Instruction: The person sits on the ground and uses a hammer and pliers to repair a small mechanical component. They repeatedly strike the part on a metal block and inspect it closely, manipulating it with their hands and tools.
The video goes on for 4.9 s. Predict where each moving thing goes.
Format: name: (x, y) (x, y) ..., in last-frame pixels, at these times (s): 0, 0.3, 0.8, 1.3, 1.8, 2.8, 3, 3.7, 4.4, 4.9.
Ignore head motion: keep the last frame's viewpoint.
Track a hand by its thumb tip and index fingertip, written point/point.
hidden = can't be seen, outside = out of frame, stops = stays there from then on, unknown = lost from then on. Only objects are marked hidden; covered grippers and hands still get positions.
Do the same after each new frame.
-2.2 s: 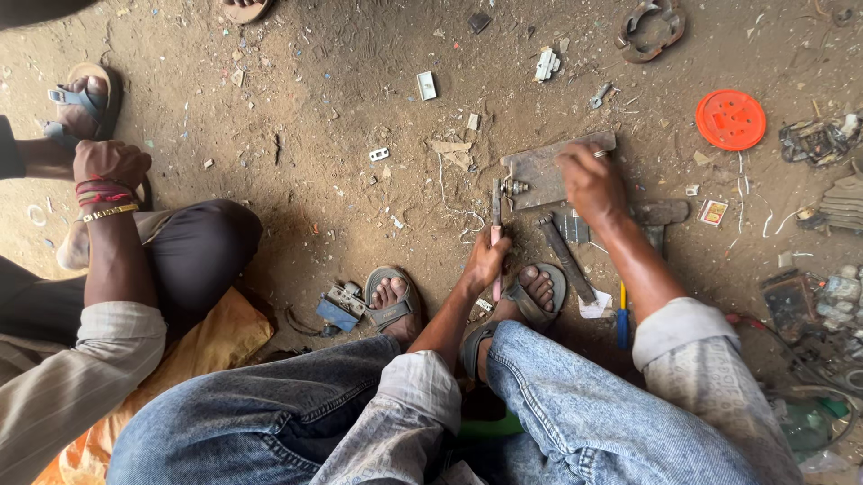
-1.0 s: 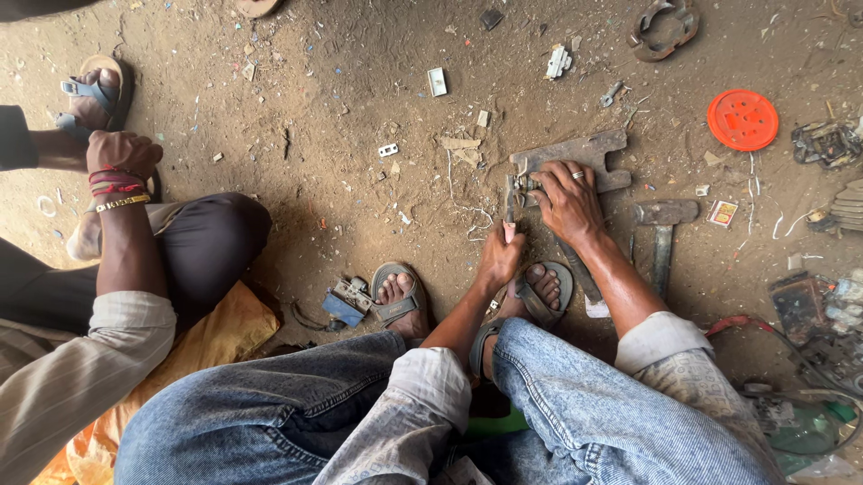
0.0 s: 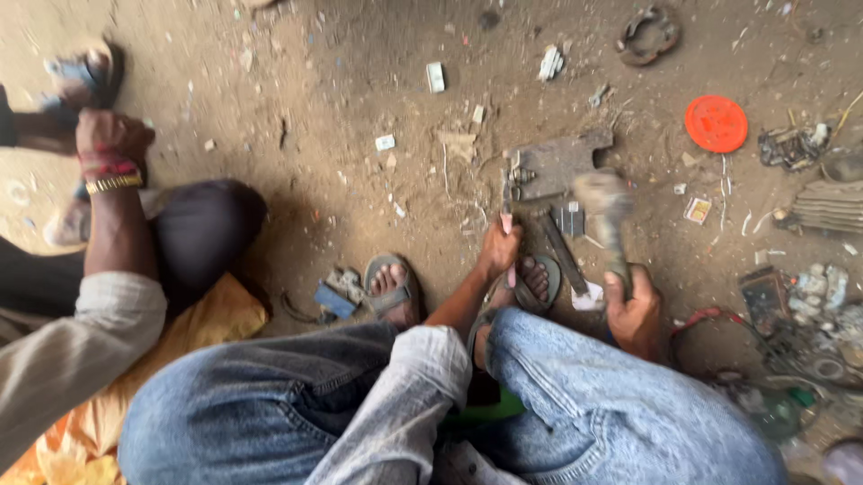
pink-handled pliers: (507, 220) (511, 217) (510, 222) (509, 220) (508, 211) (511, 219) (511, 217) (494, 229) (513, 242) (513, 243)
heavy metal hammer: (607, 218) (579, 217) (624, 245) (635, 230) (586, 185) (574, 185) (629, 191) (668, 203) stops
small cylindrical metal component with bracket: (520, 175) (525, 172) (523, 177) (522, 176) (522, 169) (524, 179) (525, 177) (505, 182) (537, 195) (543, 201)
left hand: (518, 233)/(509, 227) (519, 233)/(510, 229) (518, 229)/(509, 226) (520, 225)/(514, 222) (519, 219)/(518, 221) (521, 225)/(514, 225) (520, 222)/(511, 214) (506, 234)/(506, 237) (524, 252)/(522, 250) (523, 255)/(522, 249)
right hand: (611, 279)/(620, 279) (573, 260)/(585, 252) (574, 259)/(589, 263) (594, 252)/(604, 256) (585, 247)/(602, 245) (582, 242)/(595, 254) (621, 242)/(632, 250) (551, 189)/(555, 179) (526, 207)/(529, 189) (534, 211)/(539, 192)

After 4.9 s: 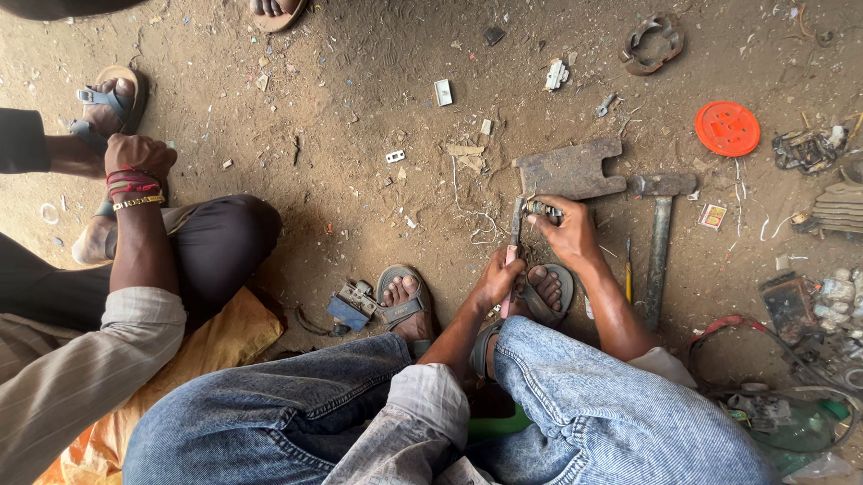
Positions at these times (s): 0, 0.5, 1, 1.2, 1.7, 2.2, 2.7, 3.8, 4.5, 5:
pink-handled pliers: (512, 251) (491, 247) (481, 256) stops
small cylindrical metal component with bracket: (539, 209) (564, 198) (564, 220) (581, 238) (605, 446) (598, 393) (600, 368) (608, 412) (631, 389) (641, 397)
left hand: (521, 264)/(520, 257) (507, 257)/(485, 230) (534, 240)/(510, 194) (559, 233)/(559, 199) (568, 455)/(606, 371) (560, 376)/(620, 330) (562, 349)/(610, 306) (594, 484)/(605, 339) (620, 389)/(619, 350) (622, 391)/(626, 372)
right hand: (530, 220)/(535, 200) (552, 207)/(558, 191) (554, 233)/(561, 211) (574, 262)/(581, 229) (627, 458)/(629, 476) (622, 425)/(622, 414) (624, 405)/(618, 388) (630, 428)/(639, 411) (655, 418)/(666, 410) (648, 433)/(664, 383)

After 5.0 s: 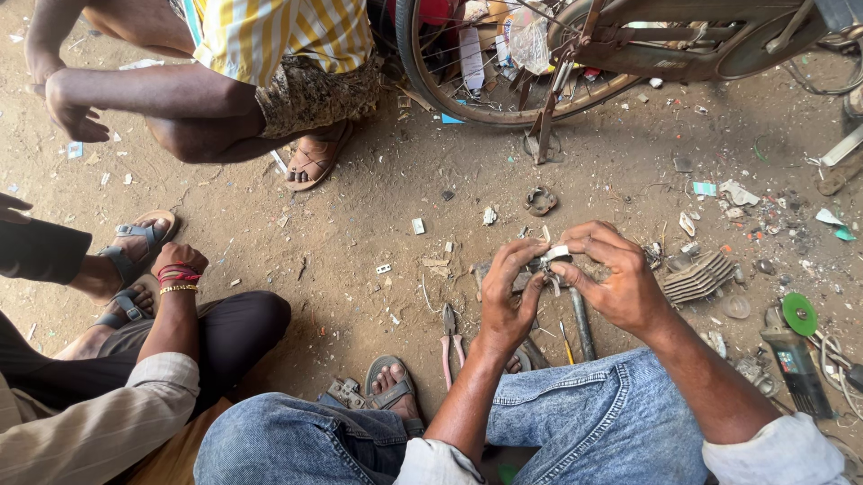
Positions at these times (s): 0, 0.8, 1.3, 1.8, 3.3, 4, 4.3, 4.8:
right hand: (556, 271)/(558, 251) (562, 273)/(563, 252) (563, 275)/(560, 252) (562, 274)/(564, 254) (562, 277)/(563, 254) (559, 280)/(564, 254) (562, 281)/(559, 250) (560, 288)/(564, 259)

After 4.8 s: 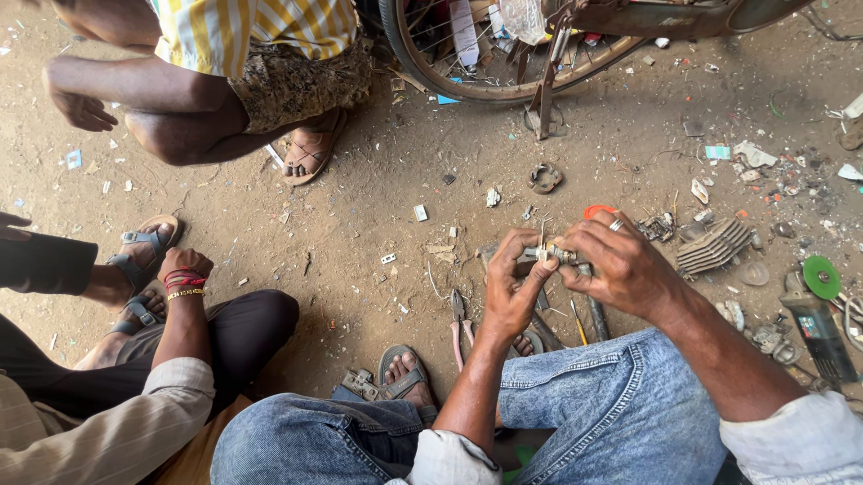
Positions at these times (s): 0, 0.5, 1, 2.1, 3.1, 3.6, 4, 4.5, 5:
small cylindrical metal component with bracket: (552, 253) (556, 252) (510, 244) hidden (583, 219) (579, 226) stops
left hand: (557, 261)/(550, 245) (557, 262)/(554, 243) (511, 241)/(503, 235) (484, 202)/(479, 197) (580, 232)/(573, 202) (581, 242)/(570, 197) (580, 247)/(571, 209) (583, 246)/(572, 218) (578, 248)/(568, 220)
right hand: (559, 274)/(562, 244) (563, 280)/(566, 249) (563, 242)/(542, 218) (361, 329)/(341, 304) (588, 236)/(590, 207) (586, 239)/(581, 212) (589, 242)/(581, 217) (599, 239)/(591, 212) (599, 239)/(588, 219)

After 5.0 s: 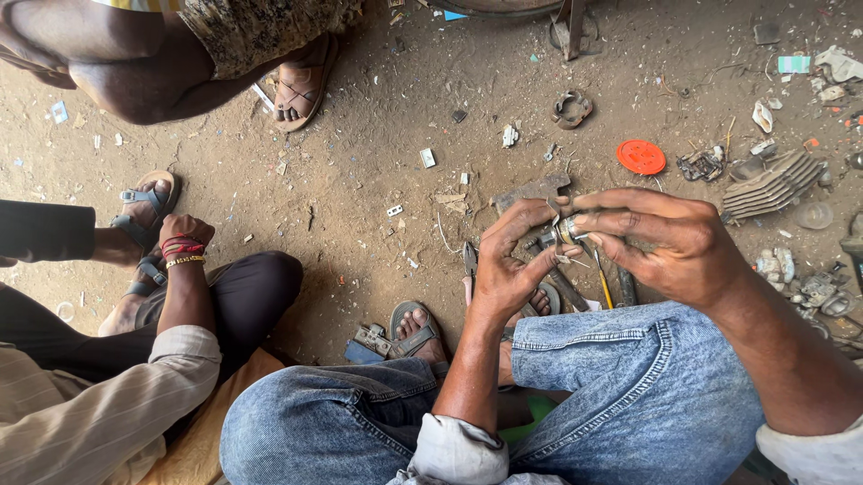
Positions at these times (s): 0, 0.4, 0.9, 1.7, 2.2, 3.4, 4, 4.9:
right hand: (596, 244)/(582, 222) (599, 240)/(585, 218) (597, 238)/(585, 220) (585, 238)/(578, 215) (583, 234)/(583, 218) (583, 229)/(585, 210) (587, 229)/(582, 201) (590, 234)/(583, 206)

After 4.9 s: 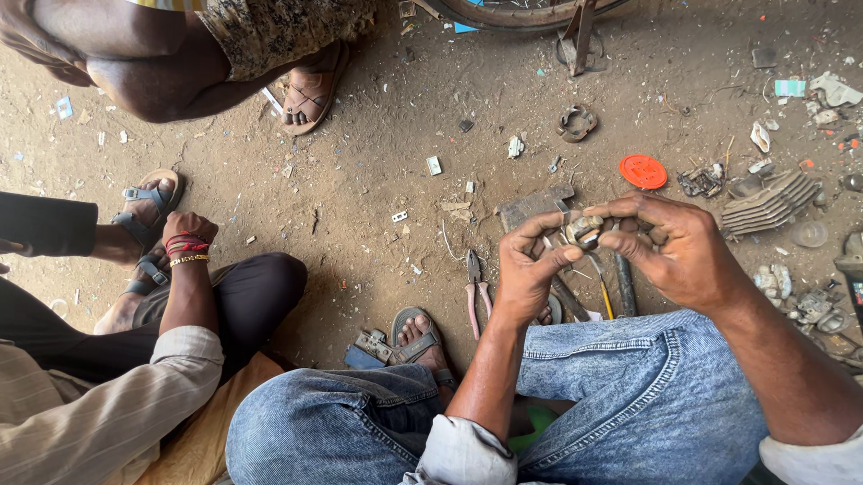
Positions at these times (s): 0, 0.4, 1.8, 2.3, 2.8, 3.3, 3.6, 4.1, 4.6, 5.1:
small cylindrical metal component with bracket: (581, 230) (588, 232) (582, 233) (591, 236) (601, 239) (594, 235) (583, 233) (576, 227) (579, 230) (584, 236)
left hand: (579, 250)/(569, 210) (576, 252)/(568, 205) (584, 251)/(574, 223) (591, 251)/(588, 228) (590, 256)/(596, 227) (588, 254)/(588, 220) (583, 251)/(579, 219) (573, 241)/(566, 211) (576, 245)/(569, 214) (581, 250)/(574, 225)
right hand: (605, 240)/(598, 212) (595, 251)/(584, 217) (600, 233)/(600, 224) (612, 210)/(608, 223) (619, 206)/(610, 222) (612, 221)/(600, 227) (622, 208)/(611, 212) (596, 247)/(591, 221) (591, 240)/(593, 224) (601, 230)/(598, 230)

